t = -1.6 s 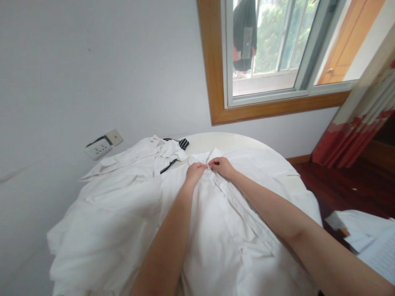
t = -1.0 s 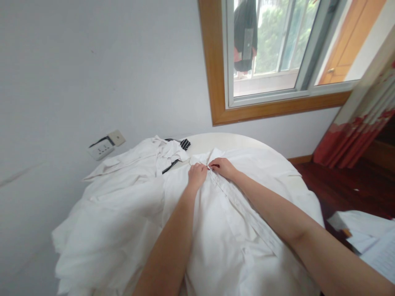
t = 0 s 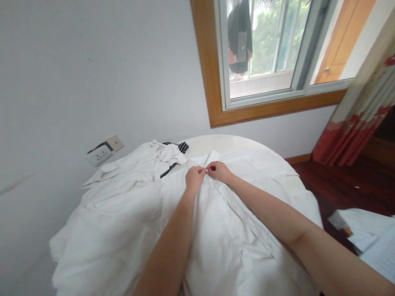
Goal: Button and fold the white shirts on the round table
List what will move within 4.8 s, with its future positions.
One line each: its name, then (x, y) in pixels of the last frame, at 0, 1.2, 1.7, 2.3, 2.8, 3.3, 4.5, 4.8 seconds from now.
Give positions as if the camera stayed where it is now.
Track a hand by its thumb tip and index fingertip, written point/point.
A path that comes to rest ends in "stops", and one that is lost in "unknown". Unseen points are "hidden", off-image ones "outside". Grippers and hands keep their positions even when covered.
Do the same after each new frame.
white button-up shirt: (230, 224) (232, 223) (232, 223) (231, 223) (234, 222) (236, 224) (237, 221) (237, 220)
left hand: (203, 170)/(205, 172) (204, 170)/(204, 170) (204, 169)/(205, 170) (204, 169)/(203, 168) (204, 167)/(203, 166) (205, 172)/(205, 169) (212, 180)/(211, 180) (209, 181)/(211, 181)
right hand: (209, 172)/(206, 172) (210, 168)/(210, 172) (209, 167)/(209, 169) (210, 166)/(209, 168) (218, 181)/(214, 179) (217, 179)/(212, 175) (219, 168)/(217, 171) (215, 180)/(213, 181)

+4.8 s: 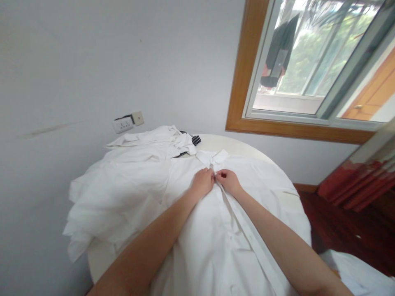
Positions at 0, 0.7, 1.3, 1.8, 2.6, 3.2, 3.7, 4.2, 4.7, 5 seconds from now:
left hand: (212, 176)/(213, 177) (213, 174)/(213, 177) (212, 174)/(213, 177) (212, 173)/(213, 178) (212, 175)/(212, 179) (213, 174)/(214, 176) (210, 175)/(211, 174) (213, 176)/(211, 169) (215, 179)/(215, 178) (221, 198)/(217, 195)
right hand: (218, 177)/(216, 178) (219, 177)/(215, 176) (219, 176)/(216, 178) (218, 177)/(215, 176) (218, 178)/(215, 175) (216, 174)/(215, 176) (218, 172)/(217, 177) (225, 196)/(226, 196) (234, 197)/(231, 199) (229, 182)/(230, 188)

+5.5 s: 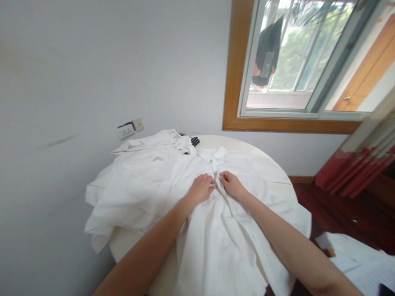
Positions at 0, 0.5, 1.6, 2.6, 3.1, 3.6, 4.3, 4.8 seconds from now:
left hand: (214, 187)/(213, 186) (214, 186)/(211, 191) (214, 187)/(214, 192) (213, 188)/(213, 194) (211, 189)/(213, 195) (215, 184)/(212, 193) (212, 184)/(211, 193) (213, 181)/(213, 189)
right hand: (220, 179)/(218, 178) (223, 182)/(220, 180) (219, 187)/(213, 188) (219, 188)/(213, 188) (217, 188)/(215, 188) (217, 188)/(215, 186) (215, 188)/(216, 190) (216, 179)/(217, 187)

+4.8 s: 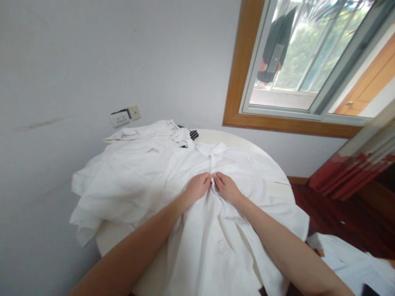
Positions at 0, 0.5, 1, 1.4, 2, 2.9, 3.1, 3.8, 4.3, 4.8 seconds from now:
left hand: (210, 177)/(210, 185) (210, 178)/(209, 183) (207, 177)/(207, 179) (205, 175)/(206, 171) (204, 176)/(202, 167) (207, 180)/(210, 169) (206, 182)/(217, 180) (213, 187)/(215, 180) (212, 208)/(215, 188) (218, 205)/(221, 205)
right hand: (214, 175)/(214, 184) (214, 175)/(218, 184) (219, 174)/(216, 178) (221, 184)/(224, 175) unknown

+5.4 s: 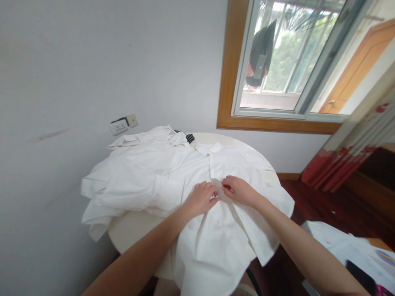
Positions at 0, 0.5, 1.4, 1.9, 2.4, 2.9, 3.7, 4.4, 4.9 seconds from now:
left hand: (218, 199)/(215, 197) (217, 192)/(210, 193) (216, 195)/(212, 201) (217, 196)/(214, 201) (215, 194)/(213, 200) (216, 190)/(212, 200) (215, 191)/(214, 197) (213, 192)/(213, 195) (207, 184)/(209, 186)
right hand: (225, 189)/(225, 193) (220, 192)/(217, 193) (220, 195)/(215, 197) (220, 194)/(216, 200) (217, 194)/(216, 194) (215, 195)/(216, 196) (215, 189)/(219, 196) (218, 190)/(218, 198) (225, 215)/(224, 207)

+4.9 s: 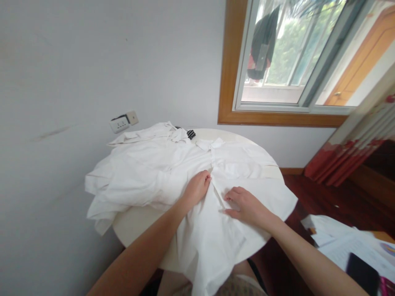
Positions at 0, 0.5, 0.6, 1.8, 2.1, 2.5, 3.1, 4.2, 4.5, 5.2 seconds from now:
left hand: (209, 179)/(211, 181) (221, 192)/(221, 195) (222, 200)/(222, 203) (215, 190)/(211, 195) (216, 190)/(212, 195) (214, 191)/(212, 194) (210, 192)/(213, 196) (214, 186)/(213, 193) stops
right hand: (227, 209)/(226, 202) (231, 200)/(228, 203) (232, 200)/(229, 203) (219, 191)/(217, 191) (220, 190)/(216, 191) (219, 192)/(214, 194) (219, 193)/(214, 194) (216, 192)/(215, 192) (216, 189)/(217, 194) (218, 187)/(221, 196)

